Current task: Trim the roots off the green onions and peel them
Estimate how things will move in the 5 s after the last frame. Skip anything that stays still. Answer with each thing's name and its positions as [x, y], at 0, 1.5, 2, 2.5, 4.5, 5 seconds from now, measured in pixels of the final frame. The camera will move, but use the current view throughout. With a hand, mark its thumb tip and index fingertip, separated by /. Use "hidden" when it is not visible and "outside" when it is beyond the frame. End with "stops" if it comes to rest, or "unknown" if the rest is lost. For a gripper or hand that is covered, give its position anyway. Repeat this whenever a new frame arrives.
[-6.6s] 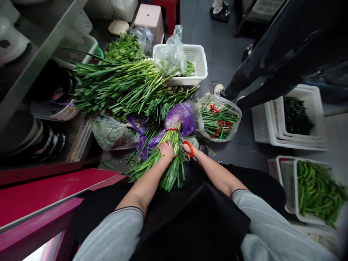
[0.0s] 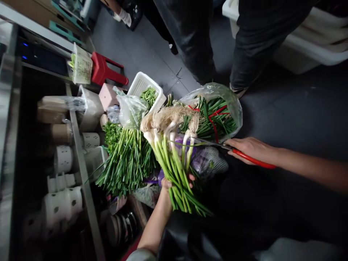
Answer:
red-handled scissors: [231, 149] [242, 150] [229, 134] [224, 136] [236, 141] [234, 150]
right hand: [229, 151]/[225, 147] [240, 156]/[239, 153] [229, 140]/[230, 139] [221, 144]/[220, 139] [231, 147]/[230, 143] [232, 155]/[231, 150]

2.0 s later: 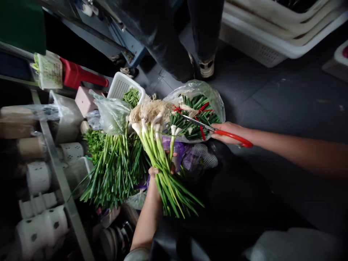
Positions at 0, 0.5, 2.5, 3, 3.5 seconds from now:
bunch of green onions: hidden [166, 158] hidden hidden [173, 166]
red-handled scissors: [214, 130] [208, 133] [220, 137] [219, 146] [218, 148]
right hand: [214, 137]/[215, 135] [205, 142]/[205, 136] [216, 144]/[216, 139] [217, 151]/[216, 146] [215, 153]/[213, 147]

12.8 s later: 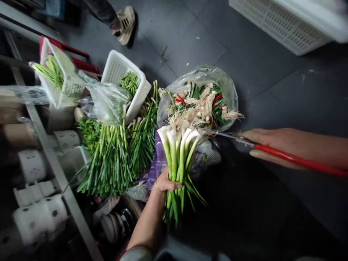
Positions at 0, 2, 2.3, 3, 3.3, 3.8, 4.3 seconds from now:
bunch of green onions: [177, 168] [174, 177] [172, 176] [181, 171] [198, 171] [195, 173] [193, 172]
red-handled scissors: [254, 145] [236, 149] [230, 145] [262, 137] [250, 138] [257, 134] [247, 131]
left hand: [181, 189]/[182, 177] [177, 200]/[184, 190] [175, 200]/[181, 193] [187, 187]/[186, 174] [198, 185]/[197, 162] [198, 183]/[194, 159] [197, 181]/[193, 158]
right hand: [250, 152]/[238, 142] [234, 157]/[228, 152] [229, 151]/[221, 143] [254, 142]/[240, 132] [256, 130]/[239, 136] [256, 123]/[242, 122] [255, 125]/[248, 131]

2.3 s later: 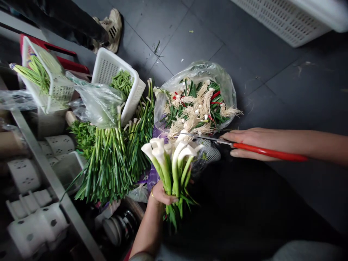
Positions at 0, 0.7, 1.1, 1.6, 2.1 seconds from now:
bunch of green onions: [173, 178] [182, 173] [200, 172] [197, 174] [194, 173]
red-handled scissors: [233, 145] [267, 136] [254, 137] [262, 133] [250, 130]
left hand: [178, 204]/[183, 196] [189, 189]/[187, 175] [201, 186]/[198, 163] [200, 184]/[195, 159] [199, 182]/[194, 158]
right hand: [232, 151]/[223, 143] [258, 141]/[242, 131] [261, 129]/[242, 135] [260, 121]/[245, 121] [258, 123]/[251, 130]

